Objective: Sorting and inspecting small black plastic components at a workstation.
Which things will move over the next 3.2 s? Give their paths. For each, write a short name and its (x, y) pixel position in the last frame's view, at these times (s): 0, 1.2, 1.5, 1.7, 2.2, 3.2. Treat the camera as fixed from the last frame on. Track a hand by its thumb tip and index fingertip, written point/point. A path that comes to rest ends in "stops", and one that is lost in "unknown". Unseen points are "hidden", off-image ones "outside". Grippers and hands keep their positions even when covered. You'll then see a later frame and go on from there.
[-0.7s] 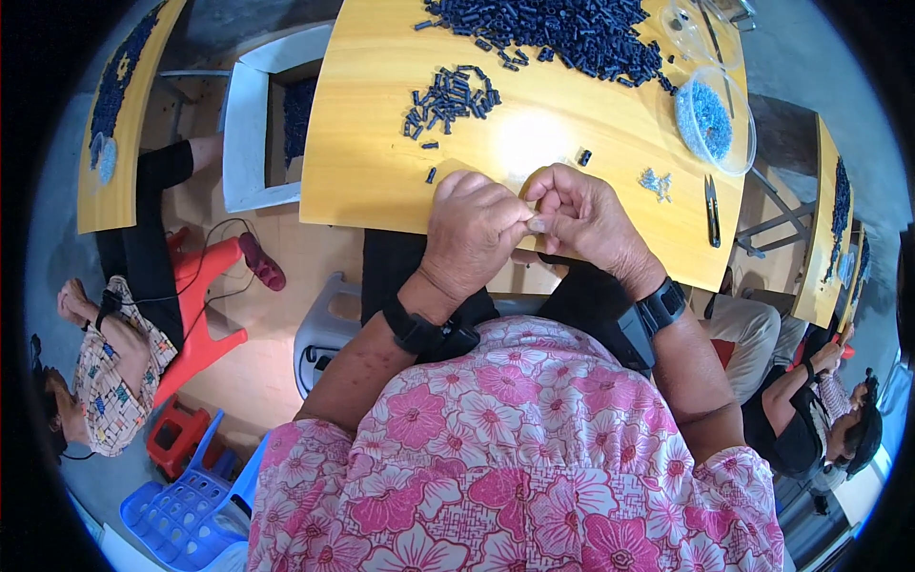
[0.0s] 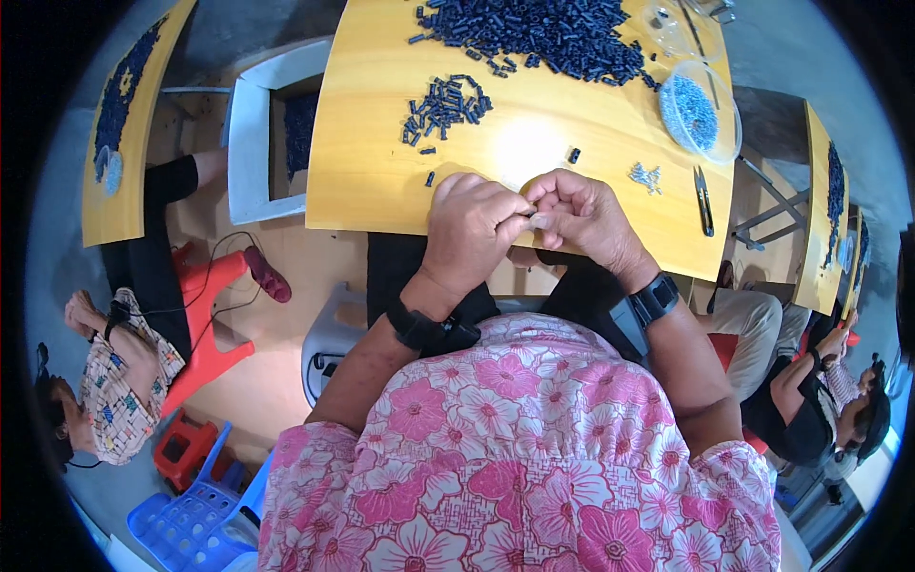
small black plastic component: (573, 154) (573, 154) (573, 154) (573, 154) (573, 152) (535, 235)
left hand: (524, 218)/(517, 216) (512, 253)/(523, 244) (503, 250)/(512, 240) (504, 238)/(514, 229) (511, 223)/(522, 213) (527, 230)/(528, 223)
right hand: (534, 220)/(529, 201) (696, 300)/(713, 289) (697, 284)/(711, 273) (658, 242)/(659, 229) (579, 159)/(570, 146) (547, 237)/(542, 223)

